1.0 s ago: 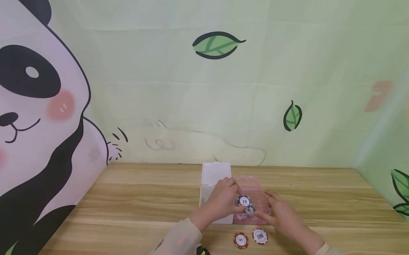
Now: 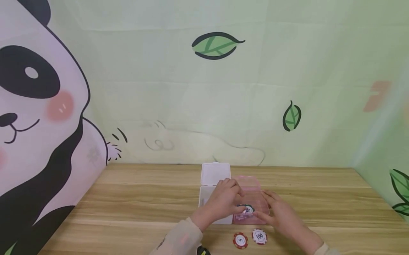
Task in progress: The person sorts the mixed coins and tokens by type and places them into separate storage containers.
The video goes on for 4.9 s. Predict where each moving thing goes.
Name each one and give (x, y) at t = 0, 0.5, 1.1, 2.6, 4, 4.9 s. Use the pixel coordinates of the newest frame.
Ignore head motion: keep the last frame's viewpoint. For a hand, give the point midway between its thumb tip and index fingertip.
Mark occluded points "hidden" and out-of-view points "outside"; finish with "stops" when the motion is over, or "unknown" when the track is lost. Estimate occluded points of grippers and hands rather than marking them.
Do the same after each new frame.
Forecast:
left hand: (238, 196) (237, 196) (235, 198) (239, 231) (236, 233) (236, 233)

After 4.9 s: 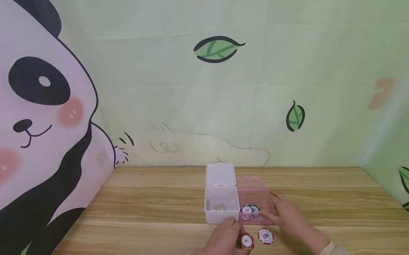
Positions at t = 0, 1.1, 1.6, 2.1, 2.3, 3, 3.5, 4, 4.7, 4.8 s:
red 5 poker chip: (247, 241) (248, 233) (247, 226) (245, 217) (245, 213) (249, 202) (252, 201) (254, 204) stops
left hand: (241, 234) (241, 226) (240, 219) (238, 209) (238, 206) (243, 197) (246, 196) (245, 191) (243, 193) (244, 196)

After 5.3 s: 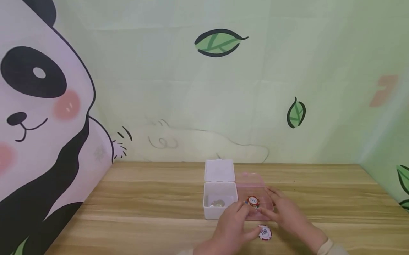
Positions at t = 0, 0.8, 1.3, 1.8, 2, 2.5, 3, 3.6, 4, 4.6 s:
white 100 poker chip: (264, 232) (264, 232) (264, 232) (264, 231) (264, 232) (264, 235) (262, 232) (262, 233) (259, 227) (250, 211)
left hand: (251, 214) (253, 219) (255, 224) (256, 225) (256, 225) (256, 228) (254, 226) (255, 224) (254, 218) (243, 204)

